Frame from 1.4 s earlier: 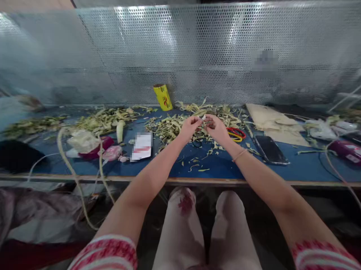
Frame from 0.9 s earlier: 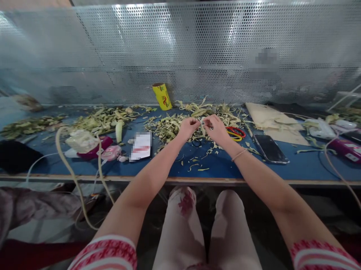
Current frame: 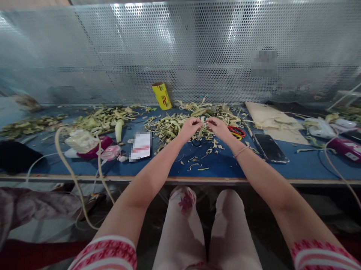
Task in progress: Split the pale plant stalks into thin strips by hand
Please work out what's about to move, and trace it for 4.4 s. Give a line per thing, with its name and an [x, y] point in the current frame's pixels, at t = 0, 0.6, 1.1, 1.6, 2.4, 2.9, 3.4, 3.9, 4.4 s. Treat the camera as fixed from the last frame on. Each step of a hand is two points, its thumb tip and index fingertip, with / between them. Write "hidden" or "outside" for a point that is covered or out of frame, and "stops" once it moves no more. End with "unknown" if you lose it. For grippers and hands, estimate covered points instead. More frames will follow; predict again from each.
small pale plant stalk piece: [204, 121] [203, 123] [205, 123] [202, 122] [203, 121] [210, 122] [210, 128] [206, 126] [206, 123]
left hand: [203, 123]/[201, 127] [204, 126]/[202, 128] [207, 126]/[205, 127] [206, 122]/[204, 127] [201, 121]/[202, 126] [206, 123]/[208, 129] stops
right hand: [206, 123]/[205, 123] [206, 123]/[203, 123] [208, 124]/[201, 122] [204, 124]/[201, 119] [208, 121]/[205, 120] [208, 119]/[212, 122] [207, 125]/[209, 126] [207, 122]/[208, 125] [207, 124]/[206, 124]

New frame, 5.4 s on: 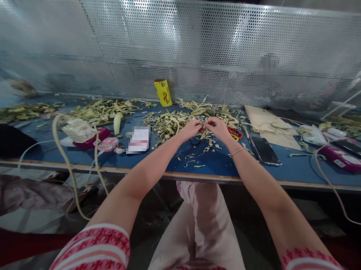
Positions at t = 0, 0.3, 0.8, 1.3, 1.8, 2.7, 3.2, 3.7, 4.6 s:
left hand: [203, 126]/[204, 129] [203, 127]/[205, 128] [206, 128]/[206, 128] [208, 130]/[205, 126] [209, 127]/[205, 125] [206, 124]/[205, 124] [209, 124]/[206, 124] stops

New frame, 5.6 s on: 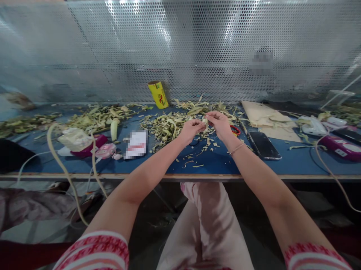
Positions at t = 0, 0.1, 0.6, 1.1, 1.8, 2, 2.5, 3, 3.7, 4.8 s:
left hand: [208, 123]/[203, 125] [208, 123]/[202, 125] [208, 121]/[201, 125] [208, 122]/[201, 123] [207, 121]/[201, 122] [205, 121]/[200, 122] stops

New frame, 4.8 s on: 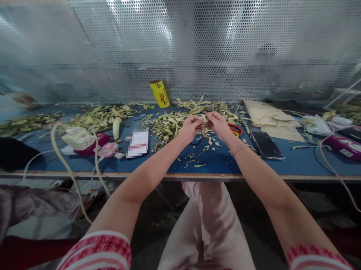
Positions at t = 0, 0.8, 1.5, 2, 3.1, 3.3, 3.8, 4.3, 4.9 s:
right hand: [206, 113]/[207, 117] [206, 115]/[207, 119] [205, 116]/[207, 119] [203, 115]/[204, 119] [198, 119]/[204, 119] [199, 117]/[203, 118] [202, 114]/[207, 118] [200, 116]/[207, 119] [201, 118]/[206, 120]

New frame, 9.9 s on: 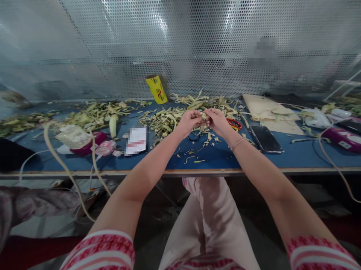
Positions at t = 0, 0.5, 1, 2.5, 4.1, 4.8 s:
left hand: [205, 118]/[201, 115] [205, 120]/[202, 115] [204, 113]/[202, 117] [203, 109]/[197, 116] [203, 109]/[200, 116] [206, 111]/[202, 118]

